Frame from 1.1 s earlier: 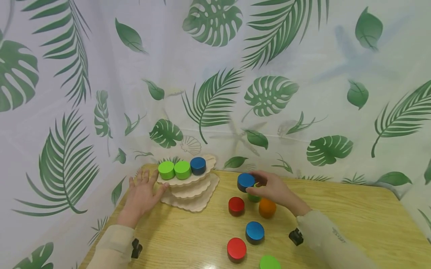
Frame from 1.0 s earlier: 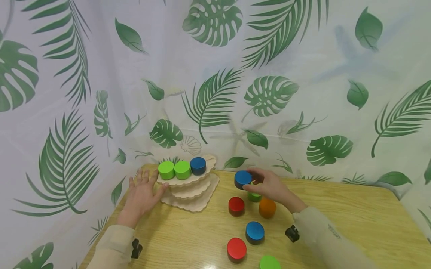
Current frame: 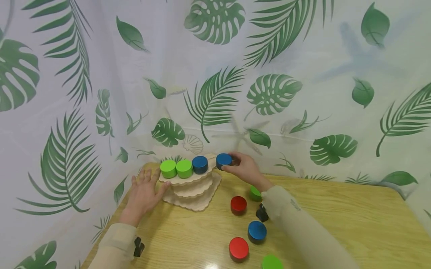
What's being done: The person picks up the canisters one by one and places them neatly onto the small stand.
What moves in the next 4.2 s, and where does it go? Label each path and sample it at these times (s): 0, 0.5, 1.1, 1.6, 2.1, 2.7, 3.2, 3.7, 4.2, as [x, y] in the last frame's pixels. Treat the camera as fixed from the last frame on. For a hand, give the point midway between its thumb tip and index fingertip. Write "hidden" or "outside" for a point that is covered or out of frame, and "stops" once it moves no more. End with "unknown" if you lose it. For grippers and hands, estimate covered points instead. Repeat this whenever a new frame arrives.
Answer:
blue round canister: [224, 161] [217, 158] [214, 157] [211, 155] stops
right hand: [229, 160] [223, 157] [220, 154] [219, 153] [218, 153] [234, 153] [255, 165] [273, 180] [276, 194]

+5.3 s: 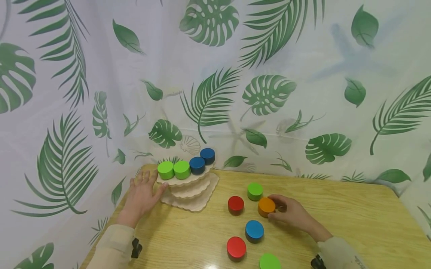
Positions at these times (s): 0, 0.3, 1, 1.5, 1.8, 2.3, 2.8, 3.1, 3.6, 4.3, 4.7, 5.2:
orange round canister: [267, 207] [267, 206] [251, 196] [230, 193] [220, 191] [202, 193] [193, 194] [190, 193] [187, 192] [180, 189] stops
right hand: [269, 200] [269, 199] [255, 190] [236, 188] [226, 187] [211, 188] [202, 189] [198, 187] [198, 186] [194, 184] stops

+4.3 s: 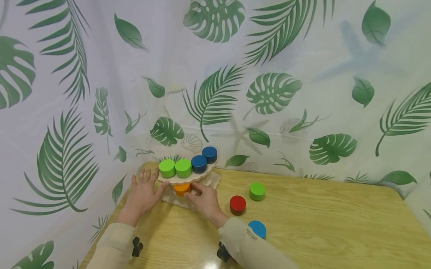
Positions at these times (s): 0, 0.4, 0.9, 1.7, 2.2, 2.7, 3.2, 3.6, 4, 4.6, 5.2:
green round canister: [257, 191] [257, 191] [257, 191] [257, 191] [257, 191] [257, 191] [257, 191] [257, 192] [257, 192] [253, 187] [237, 185]
right hand: [196, 183] [194, 183] [196, 183] [234, 182] [258, 178] [266, 180] [263, 183] [262, 184] [262, 186] [258, 180] [243, 178]

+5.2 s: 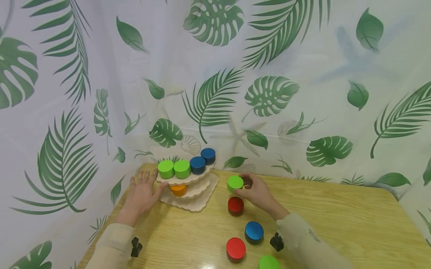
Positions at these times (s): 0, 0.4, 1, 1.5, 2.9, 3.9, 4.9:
green round canister: [235, 185] [226, 187] [210, 191] [203, 190] [199, 187] [195, 186] [194, 186]
right hand: [241, 179] [232, 181] [218, 185] [211, 184] [210, 182] [206, 181] [224, 180]

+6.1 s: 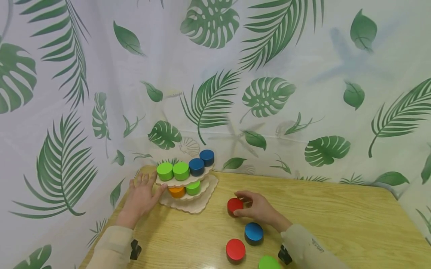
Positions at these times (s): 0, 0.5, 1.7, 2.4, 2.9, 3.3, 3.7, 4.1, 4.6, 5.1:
red round canister: [235, 207] [235, 207] [225, 194] [214, 186] [211, 183] [209, 181] [206, 179] stops
right hand: [239, 197] [241, 199] [231, 188] [220, 181] [217, 178] [215, 177] [215, 175] [215, 175] [218, 175] [227, 179]

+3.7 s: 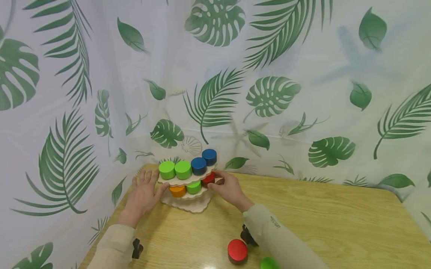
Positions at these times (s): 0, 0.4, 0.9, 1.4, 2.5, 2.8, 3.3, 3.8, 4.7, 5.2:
right hand: [217, 175] [217, 174] [220, 175] [229, 179] [251, 197] [255, 200] [256, 209] [258, 216] [259, 220] [259, 221]

